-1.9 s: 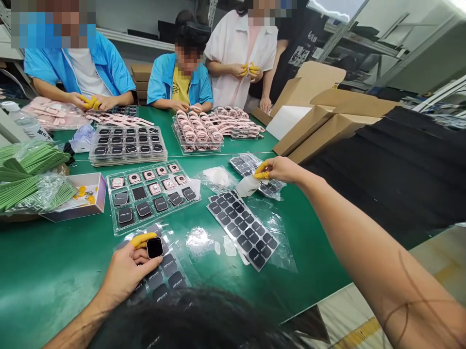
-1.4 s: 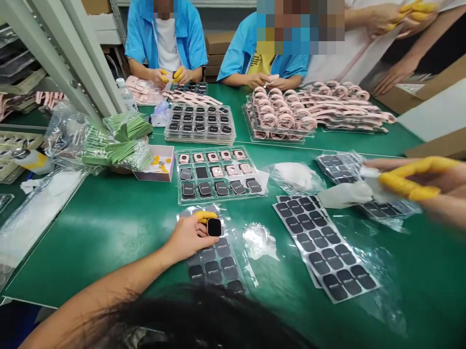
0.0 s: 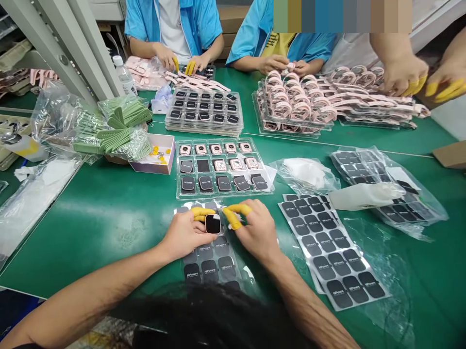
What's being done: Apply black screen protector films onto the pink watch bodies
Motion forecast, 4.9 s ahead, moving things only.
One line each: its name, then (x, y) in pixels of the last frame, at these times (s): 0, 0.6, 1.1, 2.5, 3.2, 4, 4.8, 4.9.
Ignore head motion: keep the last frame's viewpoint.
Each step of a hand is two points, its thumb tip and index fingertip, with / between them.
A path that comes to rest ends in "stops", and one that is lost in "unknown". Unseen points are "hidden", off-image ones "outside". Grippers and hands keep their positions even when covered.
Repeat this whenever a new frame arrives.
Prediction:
small white wiping cloth: (234, 221) (244, 215) stops
clear sheet of black films: (208, 257) (208, 257) (209, 272) (209, 264) stops
right hand: (223, 217)/(221, 220) (227, 296)/(217, 278) (236, 268)/(231, 251) (226, 273)/(220, 244) (236, 252)/(228, 262) (214, 225)/(219, 223) stops

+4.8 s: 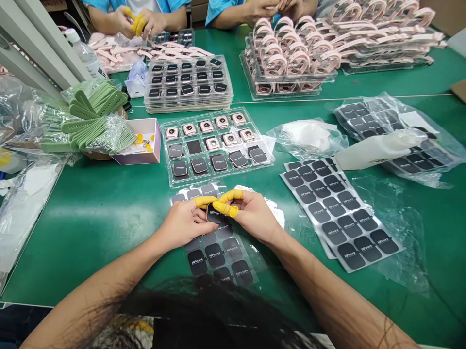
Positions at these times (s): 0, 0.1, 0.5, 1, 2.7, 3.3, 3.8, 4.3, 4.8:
pink watch body: (215, 213) (215, 213) (214, 213) (216, 196) (202, 239) (206, 215) (206, 213) (196, 196) (202, 199)
small white wiping cloth: (243, 189) (243, 189) (243, 189) (243, 189) (243, 189) (230, 202) (206, 203) (234, 200) (234, 200)
clear sheet of black films: (213, 249) (213, 249) (213, 249) (213, 249) (213, 249) (213, 249) (213, 249) (213, 249) (202, 247)
black screen protector film: (215, 213) (215, 213) (214, 213) (216, 196) hidden hidden hidden hidden hidden
left hand: (218, 228)/(217, 203) (218, 228)/(217, 203) (218, 228)/(216, 204) (220, 226)/(214, 205) (230, 263)/(220, 237) (217, 233)/(207, 206) (215, 232)/(210, 206) (209, 212)/(200, 186) (210, 215)/(206, 191)
right hand: (210, 210)/(216, 205) (210, 211)/(216, 204) (215, 203)/(220, 194) (215, 190)/(219, 184) unknown

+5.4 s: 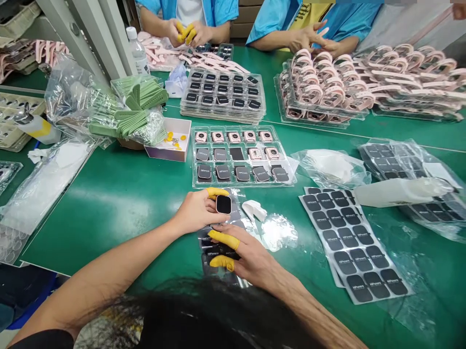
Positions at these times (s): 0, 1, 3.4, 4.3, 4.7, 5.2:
pink watch body: (224, 205) (225, 209) (225, 208) (236, 221) (237, 217) (238, 216)
clear sheet of black films: (218, 247) (236, 251) stops
black screen protector film: hidden (232, 209) (225, 208) (236, 221) (237, 217) (238, 216)
left hand: (229, 220)/(227, 199) (229, 224)/(229, 201) (230, 225)/(226, 204) (242, 240)/(235, 216) (245, 229)/(237, 209) (250, 230)/(235, 207)
right hand: (213, 259)/(207, 236) (233, 203)/(237, 202) (233, 202)/(233, 192) unknown

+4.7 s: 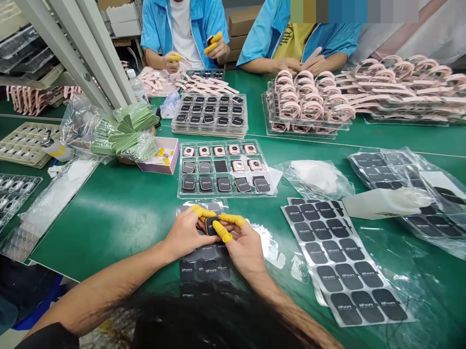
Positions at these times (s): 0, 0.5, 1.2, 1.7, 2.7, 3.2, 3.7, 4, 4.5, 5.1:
pink watch body: (213, 226) (212, 225) (213, 225) (213, 225) (218, 165) stops
pink watch body: (238, 165) (238, 165) (238, 165) (238, 165) (238, 165) (240, 165) (218, 229) (220, 234) (215, 238) (212, 226)
small white wiping cloth: hidden hidden hidden hidden (239, 222) (239, 222) (239, 222) (239, 222) (239, 222) (207, 226)
black screen protector film: (213, 226) (212, 225) (213, 225) (213, 225) (218, 165) stops
left hand: (221, 238)/(215, 219) (224, 239)/(215, 217) (226, 239)/(216, 216) (226, 239)/(216, 217) (225, 175)/(216, 158) (236, 167)/(235, 166) (211, 227)/(219, 228) (221, 252)/(222, 216) (221, 254)/(219, 231) (216, 245)/(216, 220)
right hand: (213, 225)/(217, 221) (214, 223)/(220, 223) (210, 223)/(220, 223) (211, 223)/(220, 223) (211, 229)/(205, 229) (208, 229)/(203, 231) (229, 246)/(227, 226) (221, 232)/(221, 219) (230, 239)/(228, 243) (225, 226)/(217, 224)

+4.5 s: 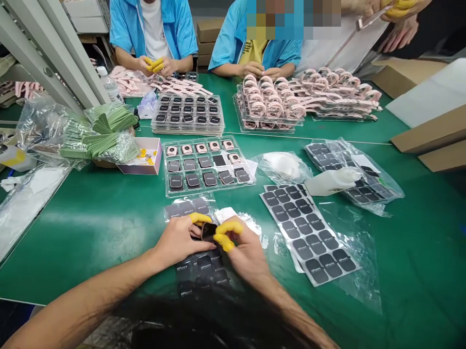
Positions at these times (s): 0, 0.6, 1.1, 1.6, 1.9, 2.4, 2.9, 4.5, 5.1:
pink watch body: (208, 232) (204, 221) (201, 215) (196, 210) (196, 208) (203, 217) (206, 223) (195, 200) hidden
small white wiping cloth: (225, 214) (199, 222) (230, 210) (237, 214) stops
clear sheet of black films: (198, 258) (198, 258) (198, 258) (196, 259) (195, 257) (196, 246) stops
black screen protector film: hidden hidden hidden hidden hidden hidden (206, 222) (195, 200) hidden
left hand: (215, 246)/(211, 226) (210, 239)/(207, 215) (212, 232)/(203, 210) (207, 224)/(199, 204) (207, 222)/(198, 202) (210, 232)/(205, 211) (206, 235)/(209, 215) (212, 206)/(198, 192) (234, 161)/(232, 157)
right hand: (222, 231)/(221, 235) (216, 219)/(209, 218) (228, 216)/(224, 213) (213, 256)/(204, 241) (210, 241)/(201, 244) (221, 270)/(230, 280) (204, 223)/(211, 218) unknown

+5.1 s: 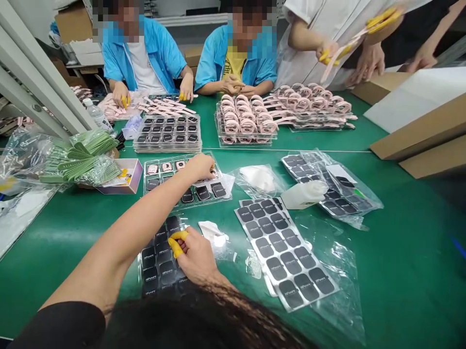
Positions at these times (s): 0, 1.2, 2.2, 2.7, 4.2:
pink watch body: (213, 173) (158, 242) (163, 239) (157, 231) (159, 223)
small white wiping cloth: (212, 232) (212, 232) (177, 238) (220, 223) (220, 223)
left hand: (211, 177)/(210, 173) (167, 248)/(169, 233) (170, 257)/(168, 233) (167, 249)/(162, 225) (169, 236)/(163, 218)
right hand: (172, 243)/(167, 242) (235, 246)/(236, 250) (173, 235)/(169, 234) (192, 257)/(180, 242) (180, 238)/(178, 228)

